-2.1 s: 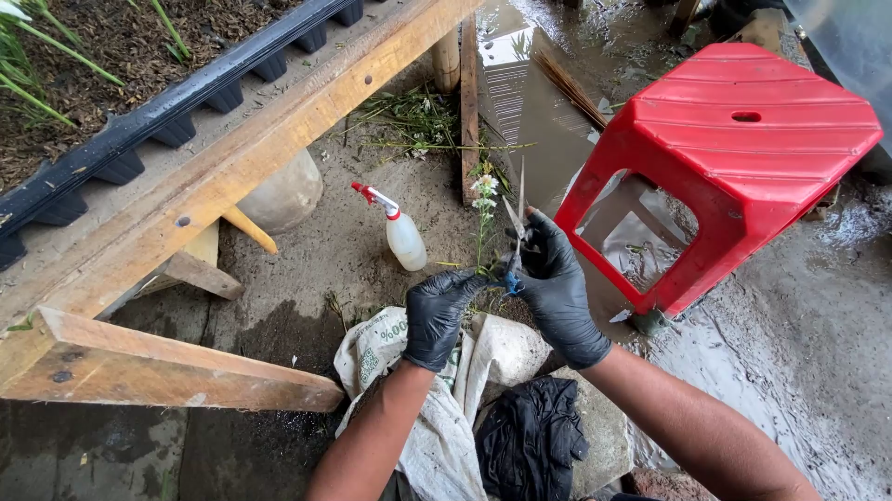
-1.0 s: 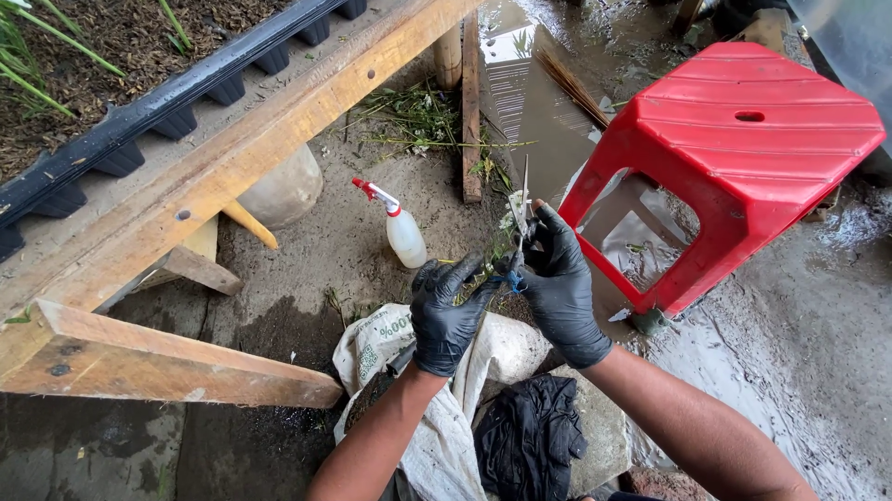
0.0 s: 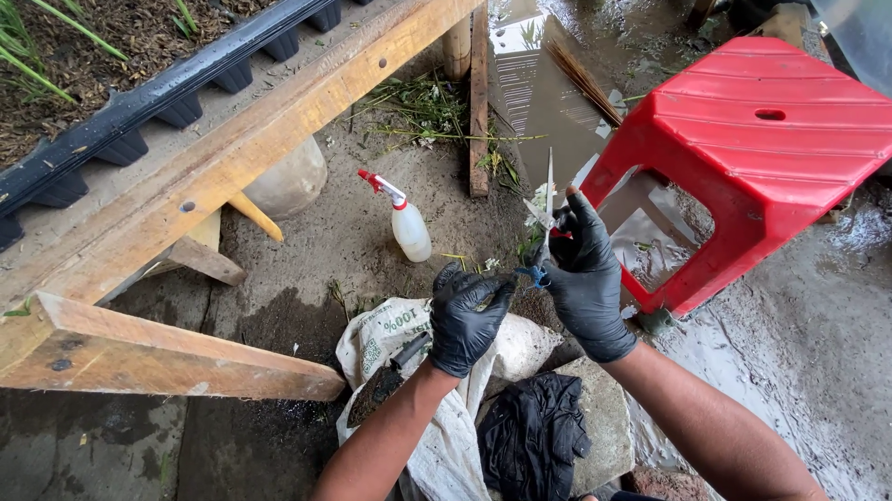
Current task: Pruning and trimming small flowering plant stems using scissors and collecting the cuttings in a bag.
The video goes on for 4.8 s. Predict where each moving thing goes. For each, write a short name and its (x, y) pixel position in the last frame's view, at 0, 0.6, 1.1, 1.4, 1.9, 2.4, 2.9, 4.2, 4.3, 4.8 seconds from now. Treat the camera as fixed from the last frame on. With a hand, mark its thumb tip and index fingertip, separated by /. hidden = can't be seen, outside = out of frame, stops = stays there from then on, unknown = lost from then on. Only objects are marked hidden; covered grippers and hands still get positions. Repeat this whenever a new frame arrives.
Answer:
scissors with blue handles: (546, 227) (560, 232) (583, 373) (580, 378) (591, 375) (592, 274) (529, 236) (567, 222) (576, 220) (585, 215)
sprig of small white flowers: (541, 223) (547, 226) (580, 375) (583, 380) (582, 394) (575, 383) stops
sprig of small white flowers: hidden hidden hidden hidden hidden (480, 264) (508, 253) (545, 222) (552, 217) (555, 211)
left hand: (520, 282)/(510, 283) (440, 310)/(438, 300) (426, 281)/(419, 292) (446, 283)/(450, 288) (448, 284)/(448, 287) (454, 234)/(448, 237) (489, 238)/(500, 223) (524, 254)/(519, 249) (499, 260)/(495, 258) (570, 262)/(566, 259)
right hand: (533, 257)/(571, 187) (548, 265)/(584, 201) (594, 400)/(590, 349) (593, 362)/(587, 365) (599, 405)/(603, 358) (595, 297)/(612, 253) (525, 264)/(554, 208) (555, 248)/(591, 202) (559, 246)/(597, 198) (567, 242)/(604, 193)

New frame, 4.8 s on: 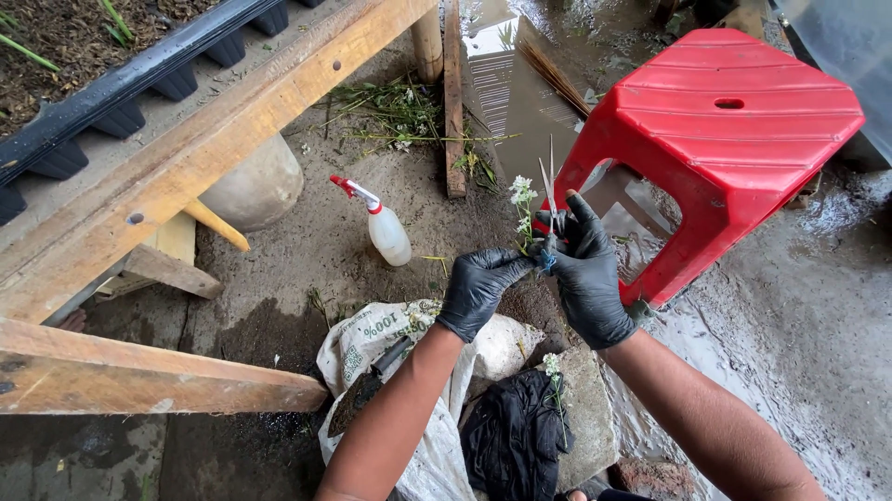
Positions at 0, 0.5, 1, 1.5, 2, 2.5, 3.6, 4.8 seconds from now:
scissors with blue handles: (553, 214) (548, 215) (551, 219) (591, 199) (570, 210) (560, 222) (587, 230) (583, 254)
sprig of small white flowers: (524, 212) (525, 210) (529, 217) (568, 184) (544, 203) (535, 219) (574, 221) (577, 252)
left hand: (543, 261)/(539, 259) (541, 264)/(537, 260) (544, 270)/(539, 266) (534, 310)/(532, 300) (535, 283)/(530, 272) (531, 266)/(526, 261) (506, 318)/(503, 302) (572, 403)/(555, 413)
right hand: (536, 242)/(571, 192) (532, 246)/(570, 191) (531, 249)/(572, 190) (564, 221)/(612, 164) (546, 242)/(588, 181) (540, 255)/(578, 193) (566, 258)/(610, 204) (571, 284)/(596, 232)

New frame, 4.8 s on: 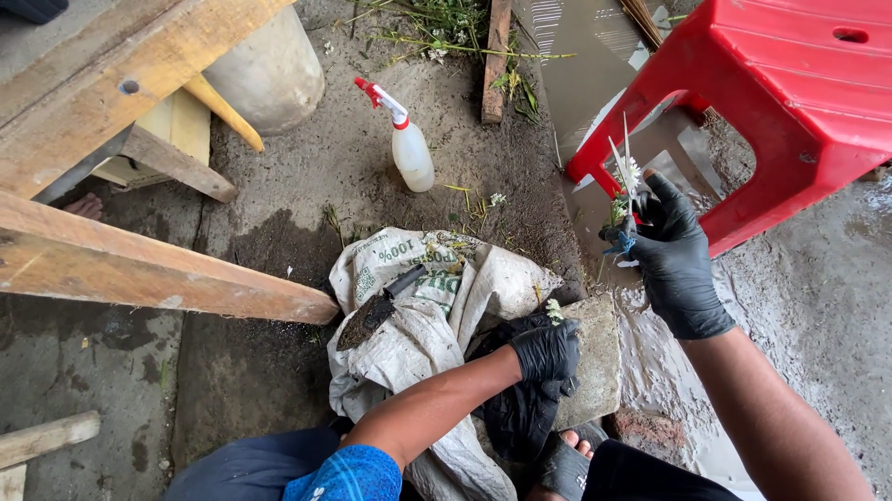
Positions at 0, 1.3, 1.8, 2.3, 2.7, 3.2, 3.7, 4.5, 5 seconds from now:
scissors with blue handles: (630, 196) (622, 222) (585, 235) (576, 238) (579, 224) (586, 213) (548, 234) (556, 231) (575, 215)
sprig of small white flowers: (557, 323) hidden (558, 238) (539, 251) (535, 246) (552, 291) (551, 303) (538, 312) (533, 321)
sprig of small white flowers: (623, 192) (612, 216) (568, 232) (545, 235) (539, 241) (548, 301) (551, 312) (542, 315) (535, 321)
left hand: (578, 349)/(558, 355) (590, 345)/(601, 325) (579, 302)/(589, 296) (577, 306)/(582, 303) (582, 305)/(583, 295) (534, 244)/(531, 240) (550, 244)/(543, 237) (552, 256)/(550, 245) (560, 270)/(559, 260)
right hand: (610, 227)/(650, 172) (602, 245)/(624, 196) (577, 258)/(585, 216) (567, 263)/(574, 222) (569, 254)/(575, 220) (577, 243)/(606, 190) (550, 259)/(571, 209) (559, 262)/(588, 212) (568, 247)/(611, 185)

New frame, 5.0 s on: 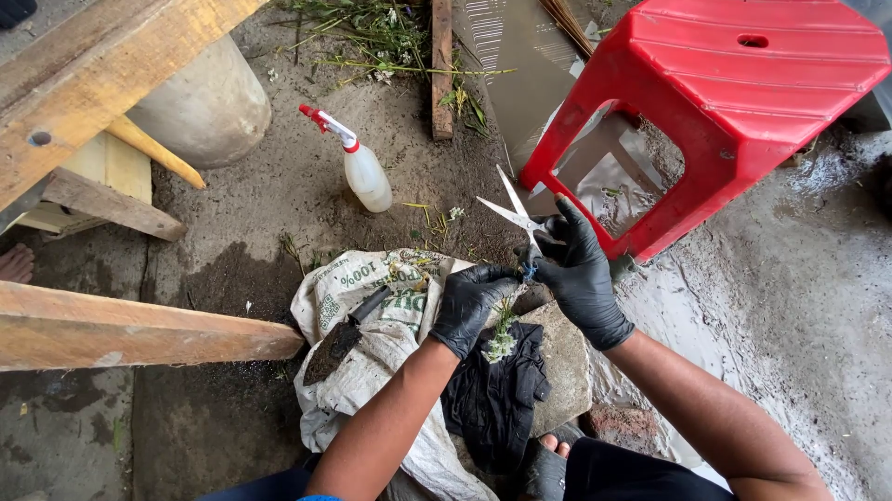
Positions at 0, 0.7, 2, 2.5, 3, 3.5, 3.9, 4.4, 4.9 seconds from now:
scissors with blue handles: (528, 225) (530, 227) (527, 234) (530, 259) (505, 272) (504, 271) (502, 272) (515, 269) (555, 260)
sprig of small white flowers: (498, 334) (515, 338) (504, 345) (503, 330) (492, 327) (492, 330) (489, 329) (487, 332) (482, 319)
sprig of small white flowers: (503, 331) (519, 336) (509, 340) (508, 325) (498, 321) (498, 323) (495, 323) (493, 325) (488, 312)
left hand: (521, 279)/(519, 269) (524, 282)/(521, 274) (517, 292)/(515, 286) (500, 267)/(497, 266) (487, 263)/(486, 261) (487, 263)/(487, 265) (490, 265)/(489, 267) (492, 268)/(492, 275) (473, 253)/(473, 257)
right hand: (525, 256)/(559, 194) (524, 261)/(554, 205) (525, 257)/(551, 206) (516, 283)/(522, 244) (513, 309)/(507, 279) (509, 305)/(501, 275) (514, 306)/(502, 274) (514, 294)/(507, 273) (532, 267)/(545, 225)

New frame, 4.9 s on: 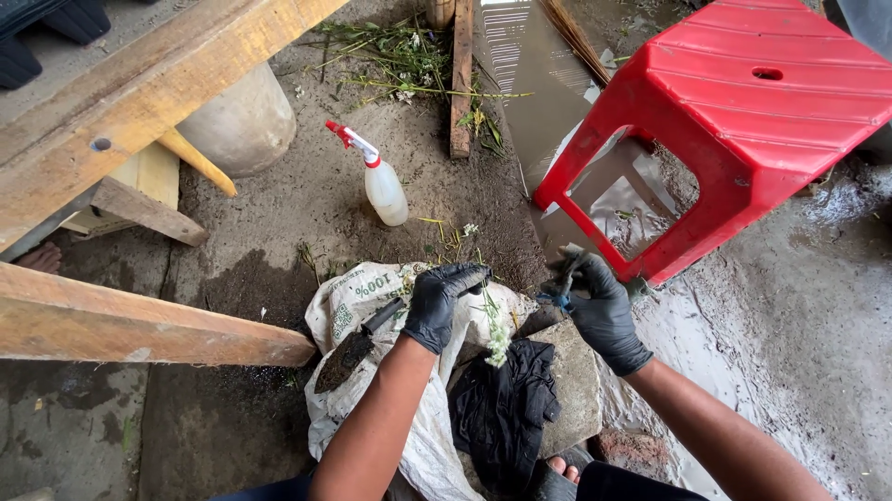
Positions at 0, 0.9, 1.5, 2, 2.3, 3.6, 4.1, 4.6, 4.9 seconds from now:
scissors with blue handles: (567, 278) (497, 364) (546, 231) (568, 170) (575, 216) hidden hidden outside outside
sprig of small white flowers: (493, 334) (487, 364) (518, 210) (488, 183) (516, 235) outside outside outside outside
sprig of small white flowers: (499, 327) (496, 357) (528, 214) (499, 190) (529, 237) outside outside outside outside
left hand: (487, 269)/(486, 272) (513, 287)/(521, 290) (516, 253)/(503, 242) (495, 252)/(483, 238) (505, 310)/(502, 306) outside (20, 258)/(13, 261) outside outside
right hand: (544, 284)/(558, 244) (521, 325)/(501, 318) (511, 244)/(540, 192) (534, 218)/(546, 154) (559, 254)/(561, 205) unknown

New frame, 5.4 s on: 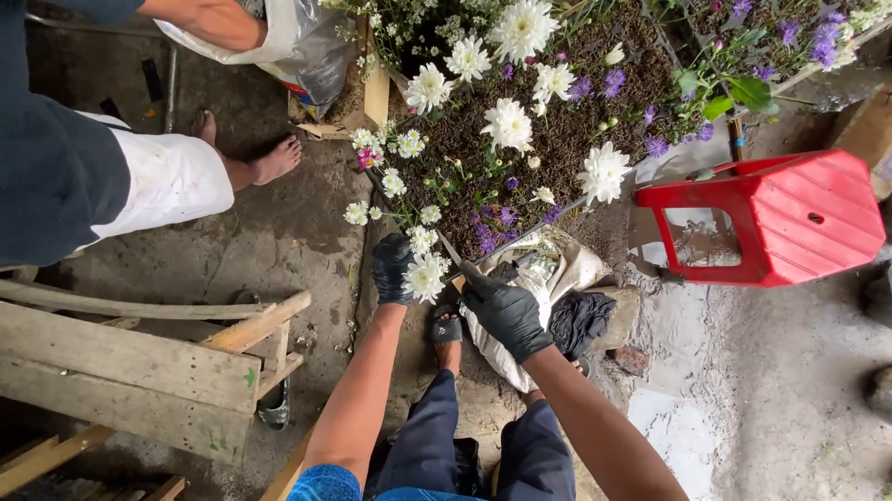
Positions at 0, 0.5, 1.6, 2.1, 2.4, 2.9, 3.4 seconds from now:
scissors with blue handles: (460, 264) (457, 259) (454, 260) (456, 273) (491, 295) (512, 293) (497, 269)
left hand: (412, 241)/(410, 235) (431, 243)/(417, 232) (424, 240)/(422, 235) (420, 244)/(416, 237) (412, 286)/(408, 287) (483, 283)/(467, 253) (477, 278)/(459, 244)
right hand: (466, 298)/(467, 271) (468, 293)/(469, 268) (466, 292)/(462, 264) (471, 305)/(466, 275) (493, 330)/(500, 303) (516, 327)/(520, 300) (503, 300)/(504, 271)

